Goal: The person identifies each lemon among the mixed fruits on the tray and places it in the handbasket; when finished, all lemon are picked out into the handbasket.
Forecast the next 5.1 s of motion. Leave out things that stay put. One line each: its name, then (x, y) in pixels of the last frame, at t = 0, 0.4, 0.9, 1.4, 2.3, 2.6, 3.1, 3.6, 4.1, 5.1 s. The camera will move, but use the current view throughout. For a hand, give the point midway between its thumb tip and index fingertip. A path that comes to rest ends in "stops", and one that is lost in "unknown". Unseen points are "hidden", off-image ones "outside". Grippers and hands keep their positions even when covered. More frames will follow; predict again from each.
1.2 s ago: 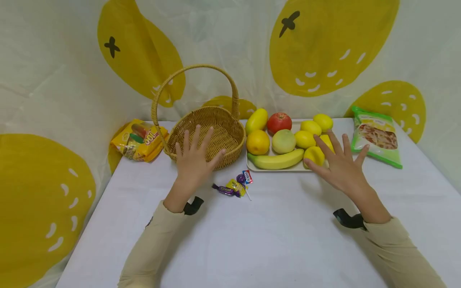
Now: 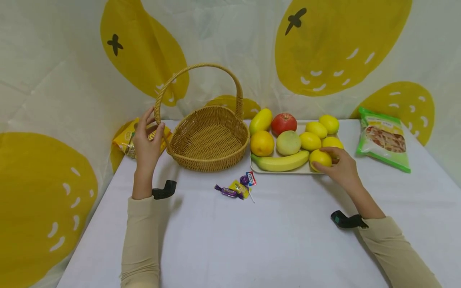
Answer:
yellow lemon: (321, 160) (322, 158) (298, 147) (248, 139) (204, 153) stops
right hand: (323, 156) (325, 153) (300, 145) (251, 138) (203, 152) (203, 153) (204, 150) (219, 155) (259, 142) (312, 132)

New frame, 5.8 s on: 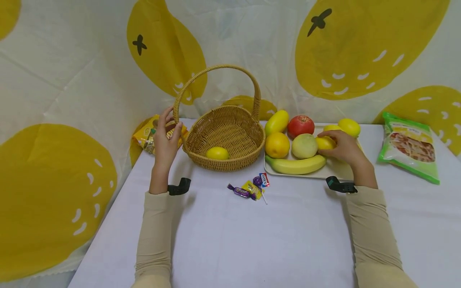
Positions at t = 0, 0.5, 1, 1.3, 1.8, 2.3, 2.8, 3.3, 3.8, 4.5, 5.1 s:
yellow lemon: (326, 145) (327, 145) (331, 134) (325, 126) (276, 132) (241, 142) (233, 146) (236, 153) stops
right hand: (324, 144) (327, 144) (334, 132) (327, 124) (278, 132) (242, 142) (234, 148) (234, 151) (239, 149) (275, 148) (331, 135)

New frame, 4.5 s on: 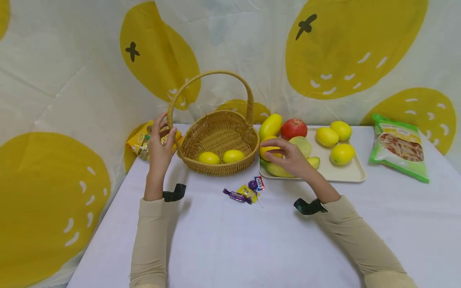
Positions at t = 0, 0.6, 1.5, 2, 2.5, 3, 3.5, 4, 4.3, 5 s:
yellow lemon: (342, 154) (342, 154) (337, 156) (338, 154) (336, 145) (309, 138) (264, 138) (236, 145) (224, 150) (224, 157)
right hand: (269, 151) (323, 137) (344, 155) (343, 152) (343, 141) (316, 136) (268, 136) (239, 142) (226, 149) (225, 156)

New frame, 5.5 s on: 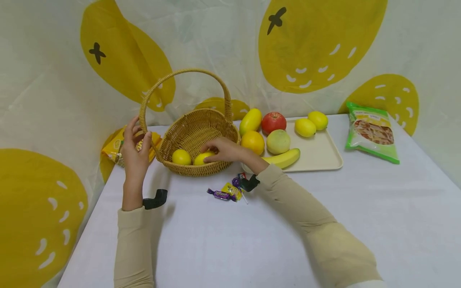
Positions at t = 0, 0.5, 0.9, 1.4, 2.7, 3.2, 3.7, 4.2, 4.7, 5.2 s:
yellow lemon: (305, 128) (305, 128) (305, 128) (305, 128) (300, 131) (299, 134) (300, 123) (274, 122) (234, 139) (213, 148)
right hand: (206, 157) (217, 159) (234, 151) (272, 124) (304, 130) (304, 128) (305, 117) (280, 118) (239, 137) (214, 148)

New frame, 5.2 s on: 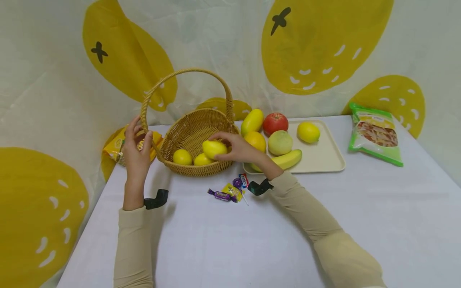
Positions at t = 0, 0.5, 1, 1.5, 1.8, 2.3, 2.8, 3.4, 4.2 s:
yellow lemon: (308, 133) (308, 133) (308, 133) (308, 133) (308, 133) (308, 133) (308, 133) (307, 137) (295, 118)
right hand: (216, 149) (216, 154) (217, 153) (225, 154) (242, 143) (277, 125) (301, 125) (304, 132) (293, 116)

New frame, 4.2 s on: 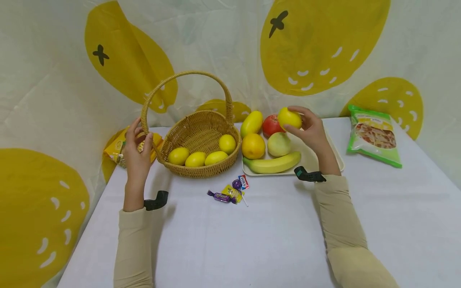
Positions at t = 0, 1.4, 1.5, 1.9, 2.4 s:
yellow lemon: (290, 119) (223, 145) (224, 145) (221, 145) (224, 149)
right hand: (292, 117) (221, 144) (222, 144) (222, 145) (225, 147)

